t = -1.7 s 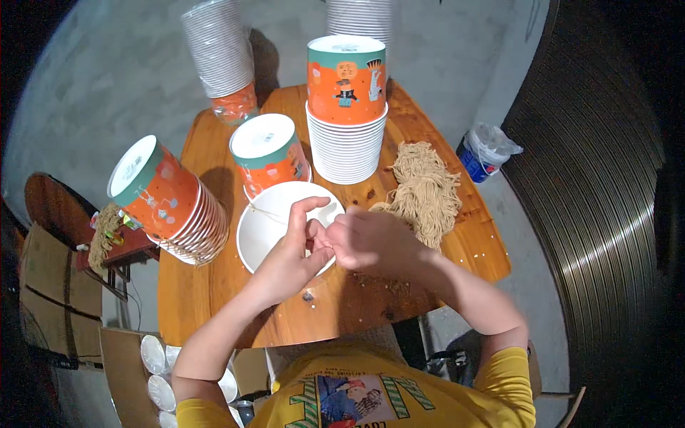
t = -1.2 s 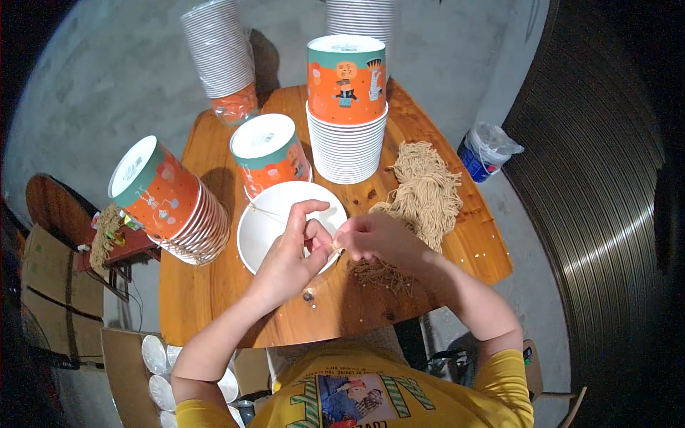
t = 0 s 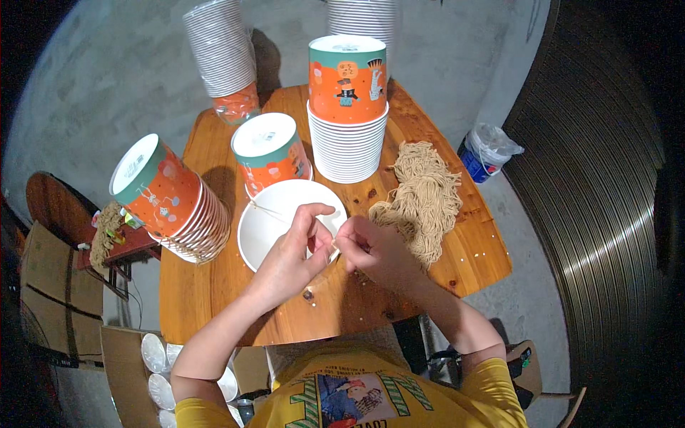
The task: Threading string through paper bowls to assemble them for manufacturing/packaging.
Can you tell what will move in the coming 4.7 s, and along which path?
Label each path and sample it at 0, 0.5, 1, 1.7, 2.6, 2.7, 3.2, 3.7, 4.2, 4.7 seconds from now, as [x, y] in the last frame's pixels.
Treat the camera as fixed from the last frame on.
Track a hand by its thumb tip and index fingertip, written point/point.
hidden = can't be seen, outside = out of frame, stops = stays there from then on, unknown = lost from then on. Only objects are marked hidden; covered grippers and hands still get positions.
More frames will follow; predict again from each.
orange and teal paper bowl: [290, 225] [290, 225] [291, 222] [291, 222] [344, 209] [332, 210] [329, 210] [329, 208] [289, 215] [135, 173]
length of tan string: [335, 245] [338, 250] [337, 248] [328, 255] [347, 261] [340, 266] [345, 250] [359, 218] hidden hidden
left hand: [329, 249]/[329, 214] [327, 249]/[329, 239] [320, 247]/[319, 241] [317, 285]/[318, 280] [306, 253]/[314, 254] [303, 252]/[310, 253] [309, 257]/[313, 257] [301, 268]/[302, 256] [248, 310]/[220, 209] [122, 260]/[55, 173]
right hand: [342, 241]/[345, 242] [351, 249]/[352, 252] [342, 269]/[344, 268] [334, 298]/[338, 287] [329, 301]/[331, 297] [329, 288]/[331, 280] [334, 281]/[329, 271] [351, 272]/[342, 253] [370, 181]/[368, 183] [202, 107]/[191, 111]

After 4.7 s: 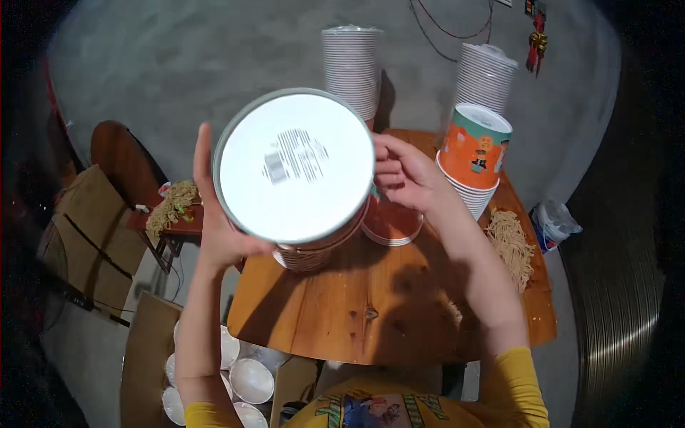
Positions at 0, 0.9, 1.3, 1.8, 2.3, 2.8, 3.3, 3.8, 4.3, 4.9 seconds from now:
orange and teal paper bowl: [295, 171] [259, 143] [271, 161] [279, 178] [282, 185] stops
orange and teal paper bowl: [392, 216] [392, 216] [392, 216] [392, 216] [392, 216] [387, 196] [394, 199] [399, 194] [406, 193] [445, 150]
length of tan string: hidden [295, 179] [305, 194] [305, 206] [311, 212] hidden hidden hidden hidden hidden
left hand: [286, 255]/[198, 129] [243, 150]/[202, 106] [259, 170]/[216, 124] [256, 179]/[233, 143] [260, 190]/[235, 152] [242, 213]/[221, 189] [372, 239]/[361, 229] [369, 228]/[367, 223] [368, 228]/[356, 223] [368, 227]/[359, 216]
right hand: [376, 137]/[359, 135] [334, 147]/[319, 135] [318, 175]/[318, 155] [323, 193]/[323, 172] [326, 200]/[322, 182] [376, 188]/[377, 173] [398, 189]/[402, 185] [394, 181]/[396, 176] [396, 175]/[400, 172] [471, 136]/[473, 133]

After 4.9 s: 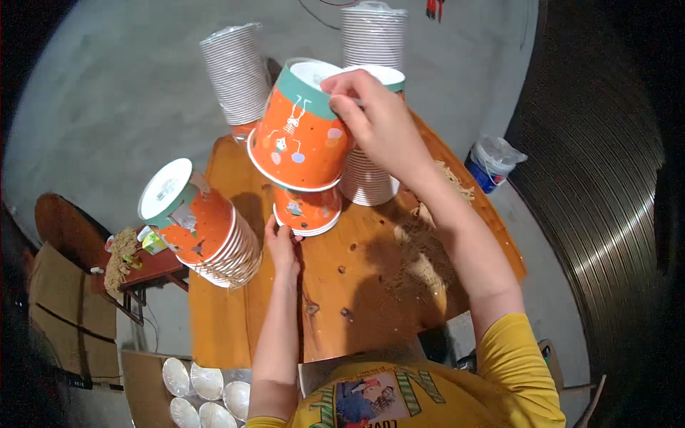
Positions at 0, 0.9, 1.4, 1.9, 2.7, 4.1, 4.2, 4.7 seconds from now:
orange and teal paper bowl: [303, 126] [348, 237] [339, 239] [341, 234] [337, 238] stops
length of tan string: hidden hidden hidden [422, 273] [388, 278] [361, 300] stops
left hand: [288, 221]/[278, 213] [321, 265]/[318, 244] [342, 288]/[354, 263] [349, 286]/[362, 259] [384, 302]/[382, 287] [357, 308]/[351, 302] stops
right hand: [338, 99]/[342, 96] [435, 247]/[431, 240] [433, 252]/[437, 249] [422, 277]/[420, 280] [388, 287]/[383, 295] [369, 303]/[369, 301] stops

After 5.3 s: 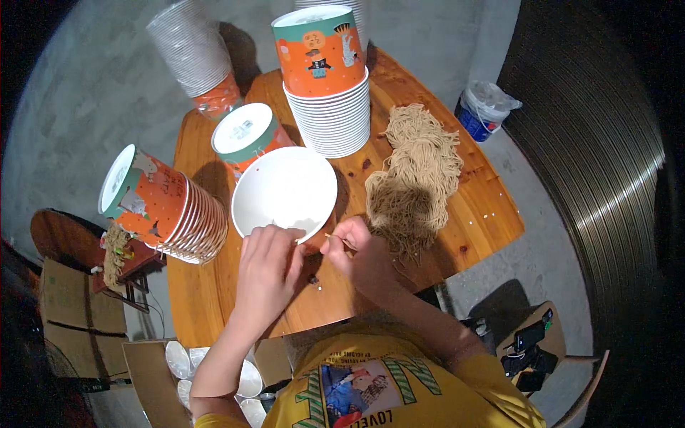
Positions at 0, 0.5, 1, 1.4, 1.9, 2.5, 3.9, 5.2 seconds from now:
orange and teal paper bowl: [285, 199] [287, 199] [286, 197] [286, 196] [302, 198] stops
length of tan string: [339, 240] [338, 237] [338, 237] [331, 226] [327, 208] [328, 207] [331, 224] [346, 219]
left hand: [298, 251]/[295, 237] [305, 249]/[304, 234] [306, 232]/[305, 221] [319, 220]/[316, 224] [318, 209]/[315, 201] [323, 215]/[327, 211] [332, 213]/[336, 207] [336, 226]/[333, 220]
right hand: [333, 242]/[337, 241] [325, 236]/[332, 231] [326, 232]/[330, 229] [329, 229]/[332, 227] [326, 214]/[331, 212] [338, 203]/[333, 204] [344, 230]/[342, 224] [344, 223]/[353, 219]

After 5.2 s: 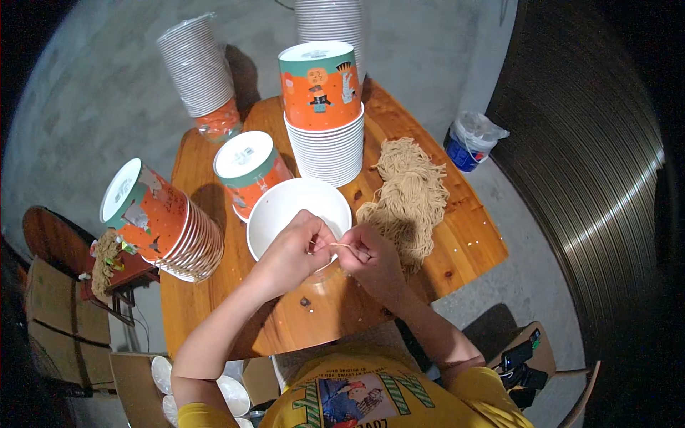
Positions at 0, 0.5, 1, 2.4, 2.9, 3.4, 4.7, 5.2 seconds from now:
left hand: [330, 252]/[327, 246] [328, 250]/[321, 246] [328, 250]/[322, 245] [330, 244]/[322, 228] [334, 245]/[324, 228] [333, 244]/[323, 227] [333, 244]/[326, 230] [334, 249]/[332, 225]
right hand: [337, 249]/[346, 246] [338, 254]/[345, 254] [339, 255]/[345, 257] [349, 249]/[346, 243] [348, 245]/[349, 240] [345, 240]/[348, 247] stops

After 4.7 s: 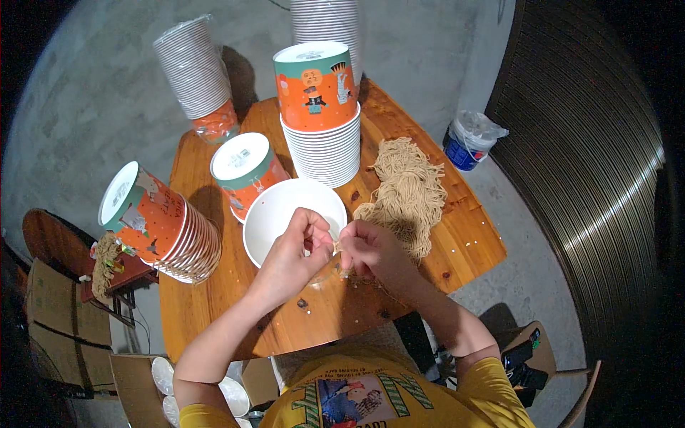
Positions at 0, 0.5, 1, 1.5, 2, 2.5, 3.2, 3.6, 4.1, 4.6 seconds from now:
length of tan string: [337, 248] [337, 247] [336, 251] [335, 253] [338, 251] [335, 252] [336, 260] [341, 262] [347, 260] [342, 265]
left hand: [329, 246]/[322, 231] [330, 250]/[328, 227] [326, 251]/[328, 243] [322, 245]/[321, 243] [325, 247]/[322, 245] [325, 248]/[320, 243] [315, 249]/[317, 243] [335, 265]/[335, 256] stops
right hand: [343, 244]/[344, 249] [343, 239]/[341, 245] [346, 244]/[346, 253] [345, 256]/[347, 269] [336, 262]/[343, 252] [344, 262]/[349, 258] [342, 276]/[351, 265] [348, 268]/[349, 264] [350, 266]/[358, 255] [348, 270]/[351, 266]

